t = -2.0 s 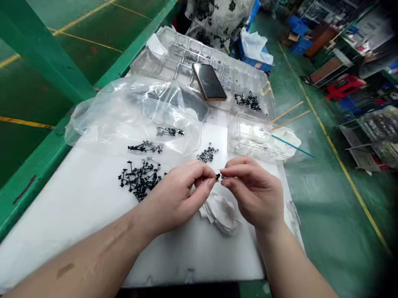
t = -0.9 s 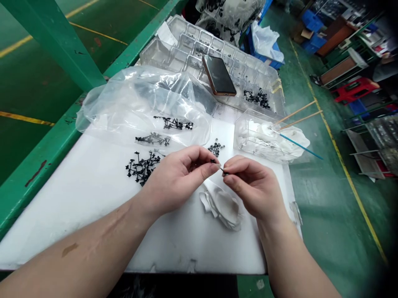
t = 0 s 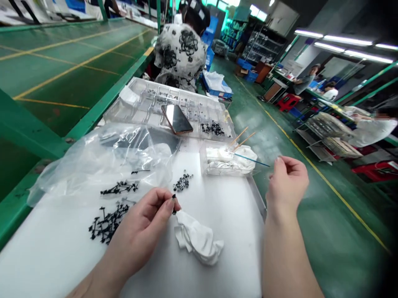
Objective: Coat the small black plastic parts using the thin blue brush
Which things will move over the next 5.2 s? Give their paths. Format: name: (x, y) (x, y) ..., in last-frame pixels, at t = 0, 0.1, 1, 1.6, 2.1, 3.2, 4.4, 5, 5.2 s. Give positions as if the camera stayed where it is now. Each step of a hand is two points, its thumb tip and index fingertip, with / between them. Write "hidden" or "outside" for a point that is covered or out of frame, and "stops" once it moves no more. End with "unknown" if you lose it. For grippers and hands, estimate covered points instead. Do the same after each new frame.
thin blue brush: (248, 159) (247, 159) (247, 157) (222, 181) (222, 181) (247, 160) stops
small black plastic stem: (174, 204) (174, 204) (175, 203) (173, 199) (173, 199) (170, 197) (179, 200) (185, 207) (184, 207)
left hand: (176, 198)/(173, 207) (178, 198)/(174, 208) (175, 199)/(174, 207) (169, 201)/(172, 206) (169, 202)/(171, 207) (167, 198)/(167, 201) (175, 204)/(177, 209) (180, 210)/(182, 217) (179, 212)/(184, 215)

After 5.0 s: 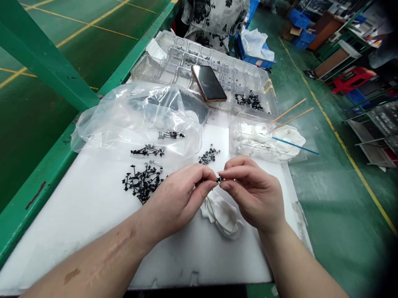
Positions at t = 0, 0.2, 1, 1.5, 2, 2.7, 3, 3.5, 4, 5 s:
crumpled white cloth: (221, 214) (221, 214) (221, 214) (221, 214) (215, 203) (211, 215) (214, 211) (216, 211) (220, 212) (220, 212)
small black plastic stem: (219, 180) (218, 179) (222, 177) (278, 90) hidden hidden hidden hidden hidden hidden
handful of black plastic stems: hidden hidden hidden hidden hidden hidden (138, 189) (129, 182) (181, 190) (191, 163)
left hand: (213, 182)/(213, 189) (212, 183)/(216, 188) (211, 181)/(214, 179) (198, 161)/(198, 164) (203, 163)/(203, 155) (162, 204)/(159, 189) (144, 194)/(140, 186) (137, 184)/(139, 174) (184, 185)/(185, 183) (210, 170)/(197, 165)
right hand: (220, 185)/(219, 176) (219, 186)/(218, 177) (232, 181)/(232, 178) (291, 73)/(268, 97) (225, 218)/(221, 215) (223, 229)/(226, 203) (226, 227)/(224, 205) (227, 229)/(226, 208) (251, 227)/(263, 192) (233, 179)/(237, 166)

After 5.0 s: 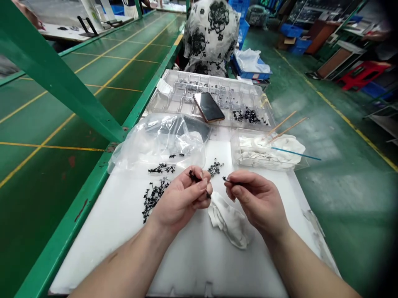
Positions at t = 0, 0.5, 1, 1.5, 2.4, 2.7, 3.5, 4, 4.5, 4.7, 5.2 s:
thin blue brush: (291, 152) (291, 152) (291, 152) (291, 152) (295, 151) (285, 149) (284, 149) (256, 168) (256, 168) (257, 169) (269, 160)
small black plastic stem: (226, 180) (220, 185) (219, 188) (213, 188) (212, 181) (210, 181) (213, 180) stops
handful of black plastic stems: (195, 177) (200, 179) (202, 187) (198, 185) (197, 183) (197, 182) (197, 187) stops
left hand: (211, 181)/(201, 178) (210, 185)/(212, 172) (220, 187)/(219, 185) (214, 184)/(211, 187) (216, 177)/(209, 185) (214, 177)/(207, 182) (214, 180)/(210, 186) (210, 179)/(211, 185) stops
right hand: (232, 188)/(233, 177) (226, 194)/(226, 184) (222, 197)/(220, 190) (216, 199)/(214, 194) (328, 150)/(334, 150) (316, 150)/(314, 159) (330, 150)/(321, 153) (294, 159)/(290, 163) (290, 159)/(286, 162) (291, 159)/(287, 162) (307, 153)/(302, 156)

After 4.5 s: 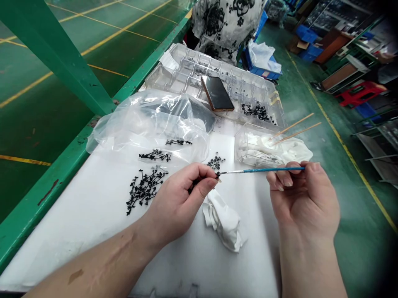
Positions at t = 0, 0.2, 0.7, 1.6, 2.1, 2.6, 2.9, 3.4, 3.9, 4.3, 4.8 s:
thin blue brush: (264, 171) (265, 171) (280, 163) (298, 157) (298, 157) (298, 157) (298, 157) (298, 157) (298, 157) (298, 157) (292, 155)
small black plastic stem: (218, 175) (217, 175) (218, 175) (209, 173) (218, 176) (224, 183) (226, 185) (225, 184) (219, 182) (214, 183) (216, 180)
handful of black plastic stems: (194, 184) (193, 184) (195, 184) (189, 179) (197, 184) (202, 190) (200, 188) (197, 184) (194, 181) (194, 180) (195, 187)
left hand: (213, 178)/(216, 184) (214, 179)/(215, 184) (213, 179)/(213, 185) (210, 172)/(204, 177) (216, 178)/(214, 185) (220, 186)/(222, 194) (219, 189)/(222, 196) (217, 185)/(219, 185) (219, 179)/(219, 182) (218, 176)/(212, 187) (219, 177)/(210, 185)
right hand: (311, 166)/(303, 169) (313, 166)/(304, 169) (329, 161)/(320, 164) (235, 165)/(232, 156) (228, 166)/(227, 169) (232, 189)/(234, 185) (226, 188)/(228, 183) (228, 187)/(231, 186) (220, 191)/(223, 188) (235, 186)/(237, 181) (327, 164)/(320, 168)

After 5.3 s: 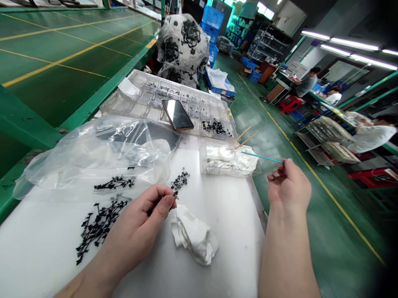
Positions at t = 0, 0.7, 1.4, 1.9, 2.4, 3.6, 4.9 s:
thin blue brush: (259, 156) (222, 179) (222, 178) (256, 156) (251, 161) stops
small black plastic stem: (175, 195) (173, 195) (173, 196) (172, 198) (171, 196) (179, 200) (184, 206)
handful of black plastic stems: (154, 207) (149, 209) (149, 209) (146, 213) (148, 207) (156, 211) hidden
left hand: (176, 194)/(172, 204) (169, 196)/(171, 203) (169, 198)/(171, 204) (167, 200)/(167, 203) (166, 195)/(167, 201) (176, 201)/(177, 209) (182, 207)/(182, 215)
right hand: (285, 159)/(282, 163) (249, 168)/(244, 170) (247, 168)/(242, 170) (280, 157)/(278, 164) (273, 161)/(280, 159) (199, 194)/(195, 192) (185, 209)/(183, 205)

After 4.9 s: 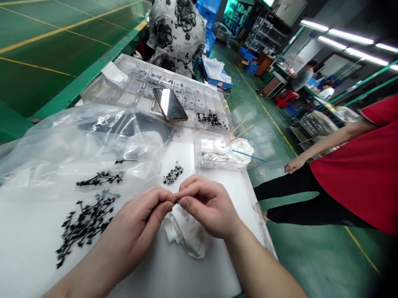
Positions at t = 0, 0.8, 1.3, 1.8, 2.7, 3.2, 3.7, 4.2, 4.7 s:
thin blue brush: (246, 155) (246, 155) (246, 155) (246, 155) (246, 155) (246, 155) (258, 149) (210, 146) (210, 149)
small black plastic stem: (176, 201) hidden hidden (174, 204) (239, 137) hidden hidden hidden hidden

